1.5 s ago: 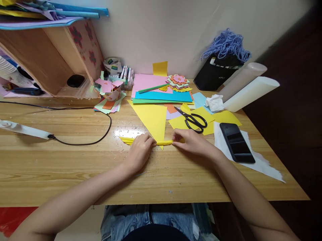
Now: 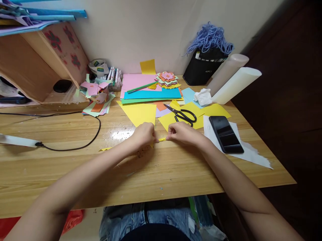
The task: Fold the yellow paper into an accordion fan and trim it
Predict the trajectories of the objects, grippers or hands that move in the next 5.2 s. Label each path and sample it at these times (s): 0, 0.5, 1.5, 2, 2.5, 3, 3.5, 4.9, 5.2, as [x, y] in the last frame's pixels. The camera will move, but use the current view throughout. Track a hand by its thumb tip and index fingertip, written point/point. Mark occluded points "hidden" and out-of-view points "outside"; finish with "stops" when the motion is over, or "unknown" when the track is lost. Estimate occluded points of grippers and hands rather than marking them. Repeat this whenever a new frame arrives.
yellow accordion-folded paper: [160, 139] [161, 140] [145, 144] [141, 146] [142, 147] [143, 146] [142, 146] [134, 152] [135, 132]
left hand: [157, 142]/[154, 140] [157, 142]/[153, 139] [136, 148]/[136, 148] [138, 151]/[136, 144] [135, 148]/[137, 147] [140, 147]/[141, 149] [141, 147]/[140, 149] [123, 161]/[129, 158] [128, 136]/[129, 137]
right hand: [167, 138]/[172, 137] [175, 139]/[180, 137] [155, 143]/[153, 146] [149, 146]/[148, 148] [148, 146]/[145, 147] [146, 146]/[146, 148] [144, 148]/[144, 148] [144, 154]/[139, 158] [141, 132]/[140, 134]

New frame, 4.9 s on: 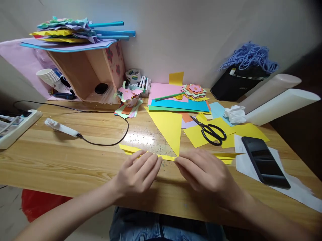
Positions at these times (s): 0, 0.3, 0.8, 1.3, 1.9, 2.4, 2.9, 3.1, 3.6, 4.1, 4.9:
yellow accordion-folded paper: [169, 158] [163, 138] [161, 141] [156, 142] [155, 142] [162, 140] [162, 142] [162, 142] [163, 139] [165, 139] [166, 137]
left hand: [157, 165]/[164, 163] [157, 141]/[156, 142] [152, 142]/[151, 144] [141, 142]/[139, 143] [137, 142]/[132, 144] [162, 140]/[161, 138] [161, 144]/[158, 144] [161, 145]/[158, 144] [160, 141]/[160, 145] [163, 142]/[164, 143] [165, 141]/[166, 148]
right hand: [181, 162]/[173, 165] [169, 139]/[167, 141] [167, 141]/[166, 142] [167, 142]/[165, 143] [166, 142]/[164, 142] [166, 143]/[164, 144] [166, 145]/[163, 145] [167, 146]/[162, 147] [168, 151]/[162, 152] [164, 140]/[163, 141] [166, 137]/[166, 139]

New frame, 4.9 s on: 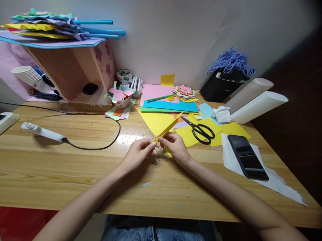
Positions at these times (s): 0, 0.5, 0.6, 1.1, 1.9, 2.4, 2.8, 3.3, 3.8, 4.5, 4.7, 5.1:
yellow accordion-folded paper: [158, 139] [157, 144] [158, 145] [158, 143] [156, 141] [149, 142] [152, 139] [155, 139] [155, 140] [155, 134] stops
left hand: [158, 143]/[158, 150] [157, 148]/[156, 155] [158, 149]/[156, 157] [160, 146]/[161, 155] [157, 144]/[159, 150] [152, 139]/[153, 142] [154, 140]/[155, 138] [155, 142]/[152, 136] [154, 140]/[152, 136] [145, 132]/[147, 128] [145, 132]/[147, 134] [142, 131]/[141, 134]
right hand: [158, 139]/[158, 141] [165, 143]/[160, 129] [162, 148]/[156, 138] [159, 145]/[154, 139] [157, 144]/[154, 141] [152, 149]/[155, 145] [155, 143]/[154, 142] [157, 142]/[157, 142] [158, 142]/[158, 143] [166, 137]/[165, 139] [167, 136]/[166, 138] [164, 138]/[164, 139]

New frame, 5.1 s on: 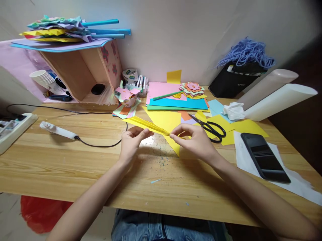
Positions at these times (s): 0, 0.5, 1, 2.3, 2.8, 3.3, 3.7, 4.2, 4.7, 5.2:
yellow accordion-folded paper: [164, 133] [163, 138] [162, 140] [162, 137] [163, 138] [162, 146] [163, 146] [163, 146] [162, 142] [162, 140]
left hand: [149, 129]/[148, 132] [159, 135]/[159, 130] [161, 138]/[161, 135] [148, 136]/[150, 137] [149, 134]/[150, 135] [161, 148]/[160, 148] [158, 148]/[161, 149] [162, 147]/[164, 145] [161, 145]/[160, 142] [161, 144]/[161, 141]
right hand: [171, 135]/[172, 137] [164, 141]/[166, 141] [162, 141]/[164, 142] [170, 138]/[171, 141] [170, 139]/[171, 141] [165, 146]/[166, 148] [166, 146]/[165, 148] [165, 145]/[165, 147] [166, 142]/[165, 144] [165, 141]/[163, 143]

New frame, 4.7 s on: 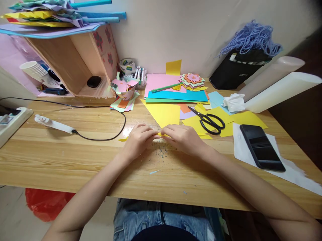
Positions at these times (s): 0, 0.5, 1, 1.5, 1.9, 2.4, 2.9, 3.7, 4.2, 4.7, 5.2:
right hand: [164, 134]/[163, 136] [164, 133]/[162, 135] [166, 133]/[165, 135] [166, 131]/[165, 135] [166, 132]/[166, 135] [168, 132]/[167, 134] [167, 131]/[168, 131] [166, 132]/[168, 134] [170, 128]/[170, 131] [172, 126]/[170, 131] [169, 131]/[167, 134]

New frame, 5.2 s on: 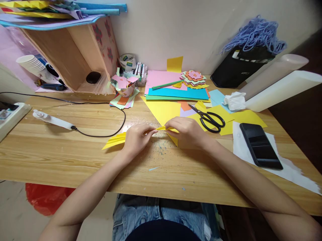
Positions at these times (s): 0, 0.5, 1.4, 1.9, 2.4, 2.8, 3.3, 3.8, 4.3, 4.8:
left hand: [158, 131]/[157, 132] [157, 131]/[158, 131] [156, 131]/[157, 131] [154, 129]/[155, 130] [153, 129]/[153, 129] [152, 128]/[152, 128] [149, 127]/[152, 127] [159, 132]/[160, 133] [153, 129]/[156, 129] [158, 134]/[159, 135]
right hand: [169, 128]/[167, 131] [168, 128]/[168, 129] [171, 126]/[170, 127] [172, 124]/[169, 126] [173, 121]/[170, 125] [174, 120]/[171, 123] [178, 118]/[169, 118] [163, 131]/[161, 131] [170, 124]/[169, 127] [163, 132]/[163, 133]

